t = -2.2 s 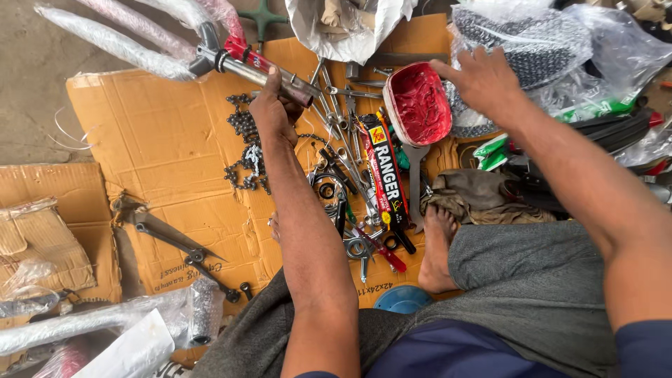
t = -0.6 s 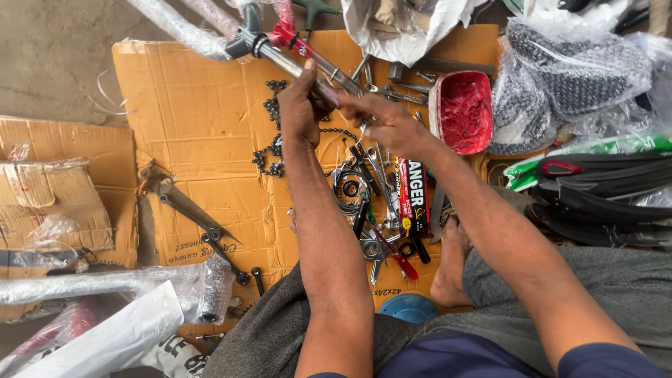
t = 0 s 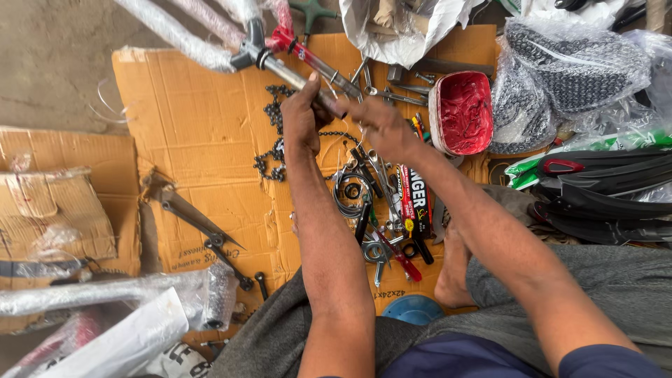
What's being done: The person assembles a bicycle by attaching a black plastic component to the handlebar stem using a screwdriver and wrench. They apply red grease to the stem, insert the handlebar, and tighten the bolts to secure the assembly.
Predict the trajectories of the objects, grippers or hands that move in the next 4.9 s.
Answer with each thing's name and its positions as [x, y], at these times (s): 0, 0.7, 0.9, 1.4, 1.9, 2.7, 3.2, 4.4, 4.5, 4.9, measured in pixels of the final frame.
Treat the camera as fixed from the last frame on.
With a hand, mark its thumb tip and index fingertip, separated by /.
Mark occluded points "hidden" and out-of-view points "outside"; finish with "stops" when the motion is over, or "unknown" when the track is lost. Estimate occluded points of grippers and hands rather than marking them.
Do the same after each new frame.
grey bicycle fork in bubble wrap: [252, 53] [267, 78] [265, 72] [264, 81] stops
red bicycle fork in bubble wrap: [281, 39] [281, 39] [281, 39] [279, 37] [262, 41] [261, 48] [264, 50] [260, 56] [259, 55] [270, 55]
left hand: [314, 77]/[323, 96] [312, 80]/[312, 86] [327, 72]/[327, 80] [333, 65]/[328, 66] [322, 57]/[326, 63] [319, 63]/[327, 60] [324, 69]/[331, 66] [323, 72]/[330, 71] [321, 71]/[329, 69] [327, 69]/[327, 71]
right hand: [366, 126]/[339, 109] [504, 125]/[479, 99] [499, 114]/[477, 87] [507, 124]/[489, 87] [404, 129]/[384, 99] [380, 98]/[354, 78] [380, 127]/[365, 100] [382, 101]/[355, 86] [384, 99]/[361, 96] [393, 115]/[378, 93]

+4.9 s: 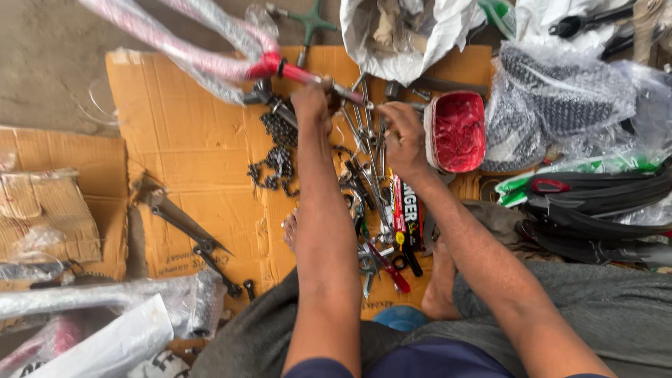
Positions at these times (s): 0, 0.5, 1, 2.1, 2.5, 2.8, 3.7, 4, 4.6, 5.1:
grey bicycle fork in bubble wrap: [260, 93] [262, 74] [273, 58] [231, 26] stops
red bicycle fork in bubble wrap: [270, 64] [288, 28] stops
tub of red grease: [457, 131] [457, 131] [457, 131] [457, 131] [457, 131] [457, 131] [457, 131] [439, 94] [433, 79] [433, 41]
brown cloth rag: [499, 220] [499, 220] [499, 220] [545, 240] [526, 234] [519, 230] [453, 164] stops
left hand: [326, 78]/[327, 79] [288, 102]/[282, 105] [312, 75]/[313, 74] [518, 216]/[517, 218] [492, 197]/[483, 205] [497, 198]/[468, 192] [398, 187]/[384, 183] [374, 191]/[360, 188] [356, 175]/[342, 169] outside
right hand: [392, 128]/[378, 106] [403, 142]/[406, 107] [469, 148]/[479, 105] [493, 256]/[488, 248] [491, 247]/[492, 240] [558, 212]/[569, 203] [452, 138]/[516, 101] [403, 136]/[469, 88] [439, 85]/[475, 68] [248, 182]/[247, 140]

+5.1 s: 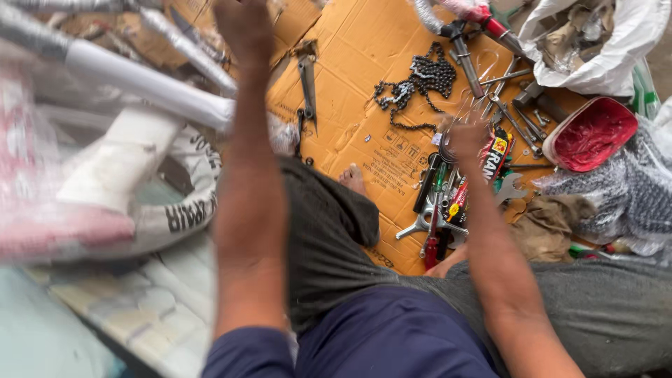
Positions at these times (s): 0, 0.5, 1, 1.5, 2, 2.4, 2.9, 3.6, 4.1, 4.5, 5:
wrapped grey bicycle frame: [126, 76] [132, 46] [128, 26] outside outside [663, 67] [666, 98] outside outside stops
strip of clear plastic wrap: hidden hidden hidden hidden [651, 81] [651, 81] [651, 81] [662, 127] [611, 92] [551, 136] [558, 206]
left hand: outside/[261, 4] [159, 13]/[143, 5] [103, 18]/[106, 12] outside [650, 51]/[641, 27] [658, 105]/[633, 82] [539, 118]/[618, 60] [550, 178]/[592, 104] [561, 68]/[558, 65] [496, 97]/[481, 85] [581, 125]/[621, 144]
right hand: [434, 119]/[456, 98] [276, 121]/[279, 88] [281, 141]/[280, 105] [460, 137]/[463, 101] outside [667, 88]/outside [638, 102]/outside outside outside [508, 153]/[490, 153] [612, 237]/[591, 220]

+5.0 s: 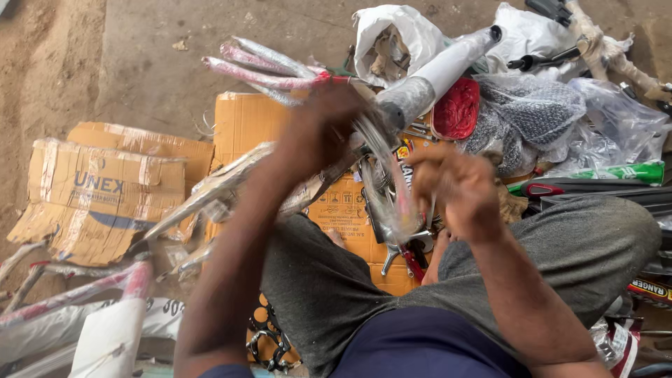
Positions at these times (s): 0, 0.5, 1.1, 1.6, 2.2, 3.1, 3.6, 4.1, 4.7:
wrapped grey bicycle frame: [391, 110] [391, 110] [391, 110] [391, 110] [391, 110] [391, 110] [391, 110] [391, 110] [396, 135]
strip of clear plastic wrap: [386, 173] [306, 106] [368, 113] [380, 158] [436, 193] [412, 225] [424, 213] [432, 204] hidden
left hand: [344, 116]/[371, 110] [280, 115]/[280, 113] [264, 110]/[263, 106] [267, 95]/[253, 66] [420, 207]/[422, 198] [398, 240]/[410, 234] [416, 221]/[417, 223] [424, 220]/[426, 196] [381, 104]/[375, 113]
right hand: [423, 169]/[408, 167] [333, 159]/[326, 155] [349, 169]/[345, 160] [365, 219]/[373, 216] [462, 178]/[456, 166] [426, 200]/[420, 195] [423, 205]/[418, 194] [441, 188]/[436, 186] [470, 140]/[466, 139]

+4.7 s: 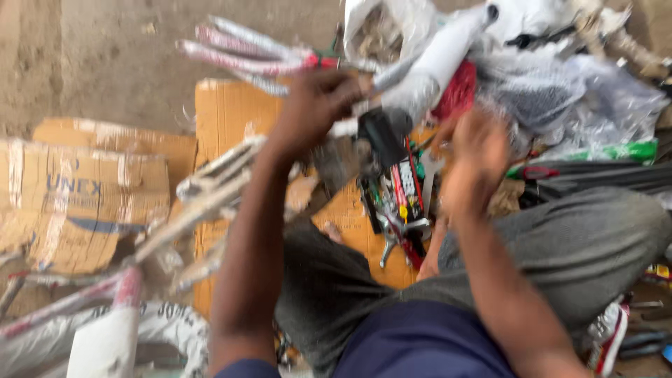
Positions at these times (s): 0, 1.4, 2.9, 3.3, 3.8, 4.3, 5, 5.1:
wrapped grey bicycle frame: [391, 121] [407, 140] [405, 140] [412, 136] [417, 136] [410, 140] [407, 142] [419, 135]
left hand: [372, 86]/[365, 95] [396, 141]/[387, 133] [400, 149]/[387, 129] [405, 144]/[400, 130] [396, 146]/[395, 147] [397, 137]/[395, 130] [395, 142]/[386, 137] [394, 142]/[390, 149]
right hand: [467, 122]/[462, 120] [422, 194]/[422, 168] [374, 205]/[372, 190] [393, 202]/[385, 199] [373, 186]/[389, 179] [370, 198]/[381, 188] [380, 177]/[392, 171] [379, 202]/[392, 194]

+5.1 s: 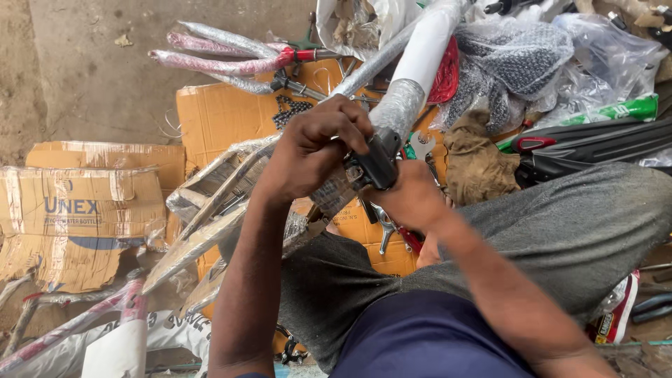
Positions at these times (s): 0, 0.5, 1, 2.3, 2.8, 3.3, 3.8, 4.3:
left hand: [358, 147]/[361, 150] [362, 156]/[370, 146] [362, 147]/[361, 128] [368, 139]/[371, 119] [372, 130]/[362, 123] [372, 133]/[372, 102] [357, 125]/[362, 113] [363, 129]/[358, 115]
right hand: [368, 197]/[381, 187] [374, 189]/[380, 186] [357, 176]/[370, 171] [367, 198]/[358, 197] [360, 195]/[360, 175] [365, 175]/[373, 163] [358, 192]/[365, 184] [377, 191]/[372, 178]

